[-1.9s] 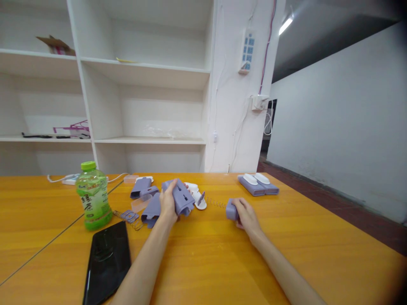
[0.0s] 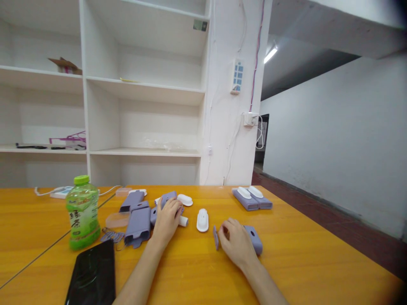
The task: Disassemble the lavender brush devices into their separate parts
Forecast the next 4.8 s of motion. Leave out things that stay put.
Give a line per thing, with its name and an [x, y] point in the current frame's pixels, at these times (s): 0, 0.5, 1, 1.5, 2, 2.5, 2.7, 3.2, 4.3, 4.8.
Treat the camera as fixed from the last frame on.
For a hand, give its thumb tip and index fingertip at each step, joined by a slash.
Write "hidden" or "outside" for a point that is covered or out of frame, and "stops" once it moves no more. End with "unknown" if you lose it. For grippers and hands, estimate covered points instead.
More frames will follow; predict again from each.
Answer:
lavender end cap: [253, 240] [253, 240] [253, 240] [253, 240] [253, 240] [237, 230] [233, 228] hidden hidden hidden
lavender pusher plate: [216, 238] [218, 235] [210, 231] [210, 229] [204, 230] [199, 227] [197, 225] [192, 222] hidden hidden
metal coil spring: hidden hidden [215, 232] [214, 232] [214, 232] [208, 235] [179, 231] stops
white oval brush head: [202, 220] [202, 220] [200, 213] [201, 212] [202, 212] [199, 208] stops
left hand: [181, 208]/[186, 207] [227, 255]/[227, 222] [212, 246]/[214, 223] [217, 241]/[213, 221] [209, 218]/[207, 221] [198, 227]/[200, 212] [204, 221]/[206, 214] [224, 241]/[225, 232] [220, 235]/[227, 222] [200, 228]/[212, 228]
right hand: [223, 226]/[222, 234] [224, 222]/[222, 232] [217, 232]/[212, 227] [215, 235]/[211, 230] [212, 234]/[207, 228] [211, 242]/[206, 219] [221, 219]/[222, 219] [222, 217]/[217, 229] unknown

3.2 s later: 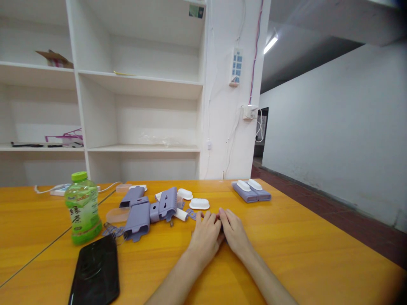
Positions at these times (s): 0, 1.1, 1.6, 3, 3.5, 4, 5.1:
lavender brush body: [244, 192] [244, 192] [244, 192] [233, 189] [226, 193] [223, 199] [230, 200]
clear plastic roller cover: hidden hidden hidden [227, 184] [218, 193] [210, 203] [210, 208]
white oval brush head: [244, 186] [244, 186] [244, 186] [236, 185] [229, 191] [224, 194] [228, 194]
left hand: [224, 231]/[225, 223] [220, 226]/[227, 214] [200, 220]/[212, 220] unknown

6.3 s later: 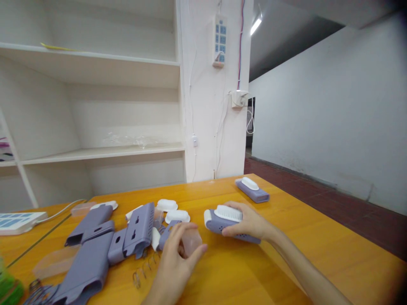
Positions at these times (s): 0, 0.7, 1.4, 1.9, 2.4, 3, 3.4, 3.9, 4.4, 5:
lavender brush body: [232, 225] [228, 232] [220, 233] [214, 227] [216, 225] [215, 225] [215, 230] [212, 221] [210, 223] [212, 229]
clear plastic roller cover: [191, 242] hidden hidden hidden hidden hidden [183, 227] stops
white lint roller: [208, 219] [205, 231] [205, 244] [199, 243] [199, 243] [199, 243] [190, 242] [186, 232] [188, 228] [182, 233]
white oval brush head: [228, 213] [224, 219] [210, 224] [203, 220] [205, 220] [204, 220] [207, 216] [209, 210] [207, 216] [211, 221]
left hand: [204, 243]/[199, 228] [198, 246]/[203, 221] [212, 253]/[209, 242] [206, 249]/[203, 229] [204, 248]/[205, 234] [204, 251]/[202, 225] [194, 244]/[195, 228] [182, 236]/[184, 221] [186, 248]/[193, 230] [200, 247]/[197, 234]
right hand: [224, 236]/[221, 215] [228, 249]/[216, 222] [213, 235]/[208, 224] [205, 240]/[204, 230] [204, 239]/[203, 231] [206, 239]/[203, 235] [219, 248]/[215, 217] [217, 227]/[222, 221] [200, 222]/[217, 202] [221, 245]/[221, 223]

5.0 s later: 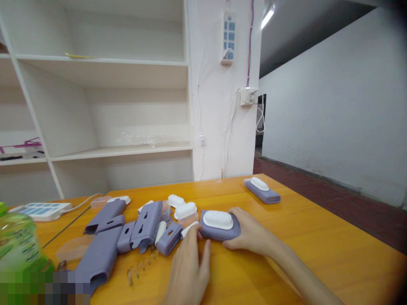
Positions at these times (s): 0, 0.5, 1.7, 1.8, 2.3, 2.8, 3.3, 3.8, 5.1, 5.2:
lavender brush body: [219, 227] [192, 231] [202, 228] [205, 228] [220, 240] [214, 246] [213, 247] [214, 245] [223, 244] [216, 238]
white oval brush head: [218, 219] [189, 236] [185, 223] [187, 224] [202, 230] [198, 240] [196, 241] [199, 241] [189, 222] [189, 219]
lavender end cap: hidden hidden hidden hidden hidden hidden hidden hidden [247, 233] [235, 228]
left hand: [207, 243]/[205, 231] [170, 215]/[183, 207] [196, 217]/[187, 207] [198, 217]/[189, 207] [210, 230]/[204, 219] [229, 270]/[204, 218] [221, 266]/[200, 224] [220, 255]/[201, 221] [223, 262]/[205, 217] [214, 257]/[204, 220]
right hand: [229, 244]/[228, 222] [201, 252]/[201, 217] [190, 268]/[193, 211] [192, 273]/[200, 208] [221, 240]/[207, 209] [211, 247]/[205, 212] [210, 259]/[203, 213] [210, 251]/[205, 212] [235, 206]/[209, 226] [228, 208]/[213, 226]

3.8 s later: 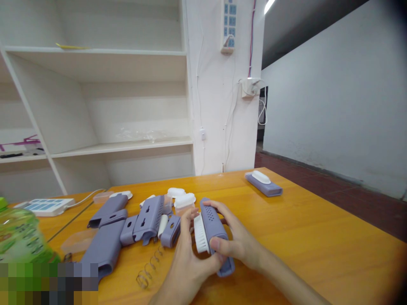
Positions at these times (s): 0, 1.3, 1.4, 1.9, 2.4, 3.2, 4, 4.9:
lavender brush body: [216, 236] [222, 234] [216, 229] [207, 227] [204, 232] [211, 234] [203, 234] [203, 231]
white oval brush head: [200, 233] [189, 214] [189, 212] hidden hidden hidden hidden hidden
lavender end cap: hidden [247, 223] [235, 218] [226, 217] [223, 224] [230, 226] [226, 228] [264, 198]
left hand: [222, 246]/[202, 213] [224, 253]/[207, 210] [216, 248]/[206, 212] [196, 240]/[198, 210] [196, 245]/[201, 212] [202, 247]/[201, 214] stops
right hand: [212, 243]/[206, 204] [237, 198]/[210, 218] [230, 200]/[214, 218] [224, 217]/[223, 218] [224, 222]/[219, 219] [224, 224]/[220, 221] [222, 218]/[221, 219] [262, 188]/[259, 198]

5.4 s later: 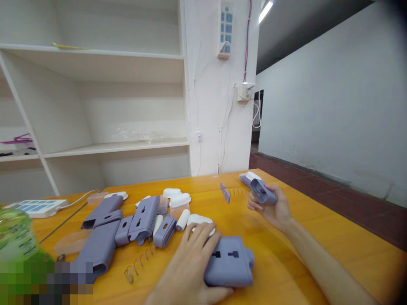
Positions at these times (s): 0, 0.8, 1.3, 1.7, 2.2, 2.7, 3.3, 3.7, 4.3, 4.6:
lavender brush body: [228, 262] [201, 211] stops
lavender end cap: [263, 192] [246, 202] [238, 219] [244, 221] [244, 221] [244, 221] [244, 221] [244, 221] [231, 224] [223, 236]
lavender pusher plate: [225, 193] [210, 225] [212, 244] [207, 239] [206, 235] [195, 225] [196, 233] [197, 249] [182, 232] [182, 232]
metal coil spring: [238, 192] [227, 211] [223, 233] [219, 234] [214, 235] [212, 230] [209, 227] [206, 233] hidden hidden
left hand: [227, 292]/[226, 234] [217, 251]/[204, 211] [220, 258]/[215, 221] [217, 254]/[208, 215] [218, 257]/[208, 220] [208, 227]/[202, 221] [210, 231]/[205, 231] [199, 253]/[201, 241] [214, 251]/[222, 234] [215, 250]/[217, 248]
right hand: [266, 184]/[260, 193] [246, 194]/[246, 208] [231, 205]/[232, 204] [210, 233]/[215, 248] [214, 245]/[214, 250] [207, 238]/[204, 240] [211, 234]/[201, 222] [212, 242]/[201, 228] [225, 200]/[227, 213] [215, 209]/[214, 223]

